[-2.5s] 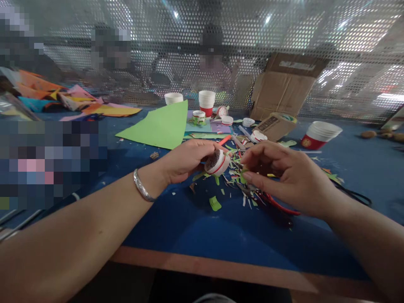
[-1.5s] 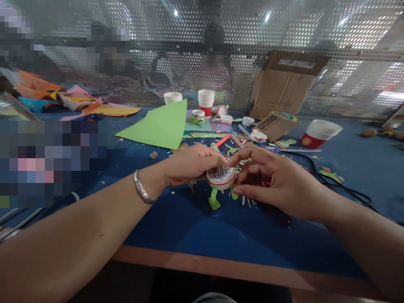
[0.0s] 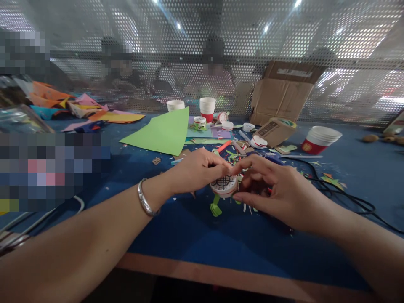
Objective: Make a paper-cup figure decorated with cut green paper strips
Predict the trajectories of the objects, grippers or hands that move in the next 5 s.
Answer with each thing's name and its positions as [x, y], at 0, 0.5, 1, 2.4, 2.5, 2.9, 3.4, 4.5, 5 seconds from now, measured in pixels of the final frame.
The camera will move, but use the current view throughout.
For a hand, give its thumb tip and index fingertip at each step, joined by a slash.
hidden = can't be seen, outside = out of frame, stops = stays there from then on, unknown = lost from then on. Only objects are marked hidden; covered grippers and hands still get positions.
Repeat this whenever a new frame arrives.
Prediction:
paper-cup turtle figure with black shell pattern: [224, 184] [222, 172] [231, 176] [214, 148] [215, 149] [215, 153] [219, 155] [210, 153] [210, 154]
blue hot glue gun: [273, 159] [273, 159] [273, 159] [273, 159] [274, 159] [287, 143] [310, 121] [289, 138] [287, 140]
left hand: [230, 169]/[229, 183] [224, 163]/[233, 153] [236, 162]/[235, 138] [213, 150]/[212, 145] [212, 152]/[213, 145] [212, 154]/[211, 146] [220, 161]/[218, 142] [208, 152]/[213, 138] [208, 154]/[214, 139]
right hand: [236, 196]/[232, 177] [243, 167]/[246, 156] [236, 175]/[239, 158] [277, 168]/[287, 169] [277, 170]/[285, 169] [285, 151]/[298, 156] [308, 124]/[298, 135] [266, 163]/[287, 181] [262, 165]/[287, 181]

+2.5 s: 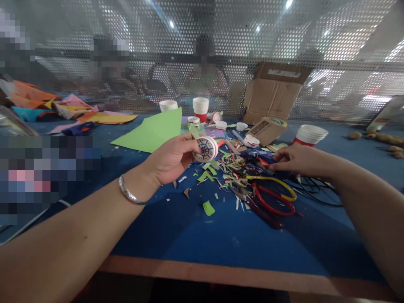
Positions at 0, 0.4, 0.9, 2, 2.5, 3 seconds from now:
blue hot glue gun: [264, 157] [274, 141] [292, 121] [272, 137] stops
left hand: [203, 152]/[204, 145] [203, 154]/[202, 146] [211, 161]/[209, 142] [199, 153]/[204, 138] stops
right hand: [268, 167]/[276, 167] [274, 149]/[286, 154] [293, 123]/[285, 134] [255, 161]/[275, 178] [251, 164]/[275, 178] [251, 162]/[276, 178]

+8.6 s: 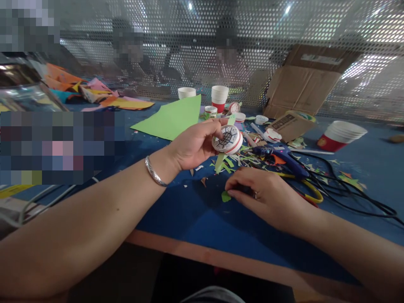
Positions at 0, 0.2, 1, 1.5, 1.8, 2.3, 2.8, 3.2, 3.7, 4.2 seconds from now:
paper-cup turtle figure with black shell pattern: [227, 139] [227, 139] [224, 146] [226, 151] [227, 153] [230, 162] [233, 166] [234, 168] [235, 169] [231, 148]
short green paper strip: [227, 196] [226, 197] [248, 180] [245, 180] [238, 194] stops
left hand: [224, 137]/[228, 125] [224, 135]/[228, 124] [222, 141]/[233, 130] [226, 146]/[240, 136] [224, 149]/[237, 136] [230, 160]/[244, 145] [231, 165]/[247, 147] [235, 167]/[250, 147] [238, 169]/[254, 146] [229, 146]/[237, 129]
right hand: [233, 191]/[227, 195] [235, 193]/[229, 197] [247, 178]/[246, 178] [244, 180]/[249, 181] [246, 180]/[243, 180] [249, 183]/[257, 158] [245, 185]/[249, 158] [243, 179]/[245, 158] [244, 183]/[248, 159] [247, 168]/[250, 153]

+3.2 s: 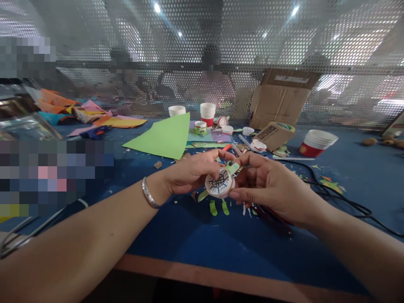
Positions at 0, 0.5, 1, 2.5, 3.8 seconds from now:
paper-cup turtle figure with black shell pattern: [220, 183] [220, 183] [217, 163] [219, 166] [221, 172]
short green paper strip: [225, 208] [225, 208] [225, 208] [229, 183] hidden
left hand: [221, 182]/[235, 161] [223, 183]/[238, 160] [215, 161]/[222, 144] [217, 164]/[226, 154] [221, 170]/[227, 153]
right hand: [225, 194]/[230, 172] [227, 197]/[231, 173] [230, 182]/[234, 167] [228, 187]/[232, 164] [227, 191]/[226, 162]

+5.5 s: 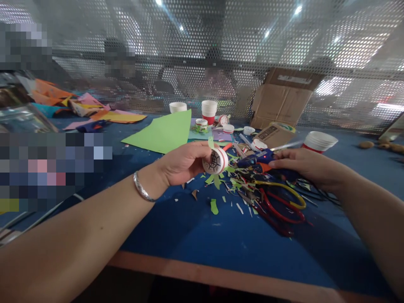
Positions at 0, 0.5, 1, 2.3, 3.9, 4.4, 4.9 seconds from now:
paper-cup turtle figure with black shell pattern: [215, 160] [215, 160] [217, 163] [209, 156] [209, 158] [208, 152] [211, 154]
blue hot glue gun: [262, 159] [282, 141] hidden [281, 143] [278, 151] [279, 149] [267, 156]
left hand: [213, 162]/[216, 156] [221, 155]/[218, 147] [222, 160]/[221, 146] [213, 150]/[216, 141] [215, 153]/[216, 141] [214, 148]/[212, 136] [213, 145]/[216, 135]
right hand: [264, 163]/[274, 169] [283, 143]/[283, 147] unknown

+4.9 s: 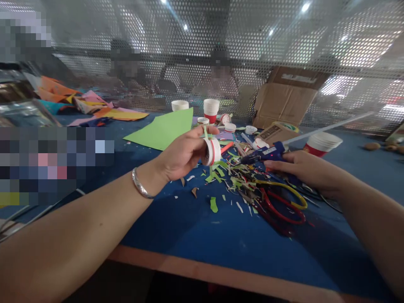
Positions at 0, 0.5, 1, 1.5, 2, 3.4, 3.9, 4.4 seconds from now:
paper-cup turtle figure with black shell pattern: [211, 151] [218, 158] [218, 159] [217, 159] [218, 163] [217, 171] [216, 166] [217, 160]
blue hot glue gun: [269, 155] [254, 159] [254, 159] [254, 159] hidden hidden hidden hidden
small green paper scrap: hidden hidden hidden hidden [241, 170] [235, 171] [228, 165] [230, 157]
left hand: [214, 143]/[217, 133] [218, 151]/[221, 140] [217, 153]/[221, 140] [216, 153]/[220, 140] [216, 163]/[225, 147] [216, 172]/[235, 157] [219, 164]/[232, 153] [217, 154]/[228, 147]
right hand: [262, 162]/[270, 175] [247, 175]/[249, 176] [238, 182]/[238, 184] [239, 181]/[239, 184] [243, 172]/[244, 175] [244, 175]/[238, 171] [246, 178]/[226, 166] [251, 173]/[234, 161]

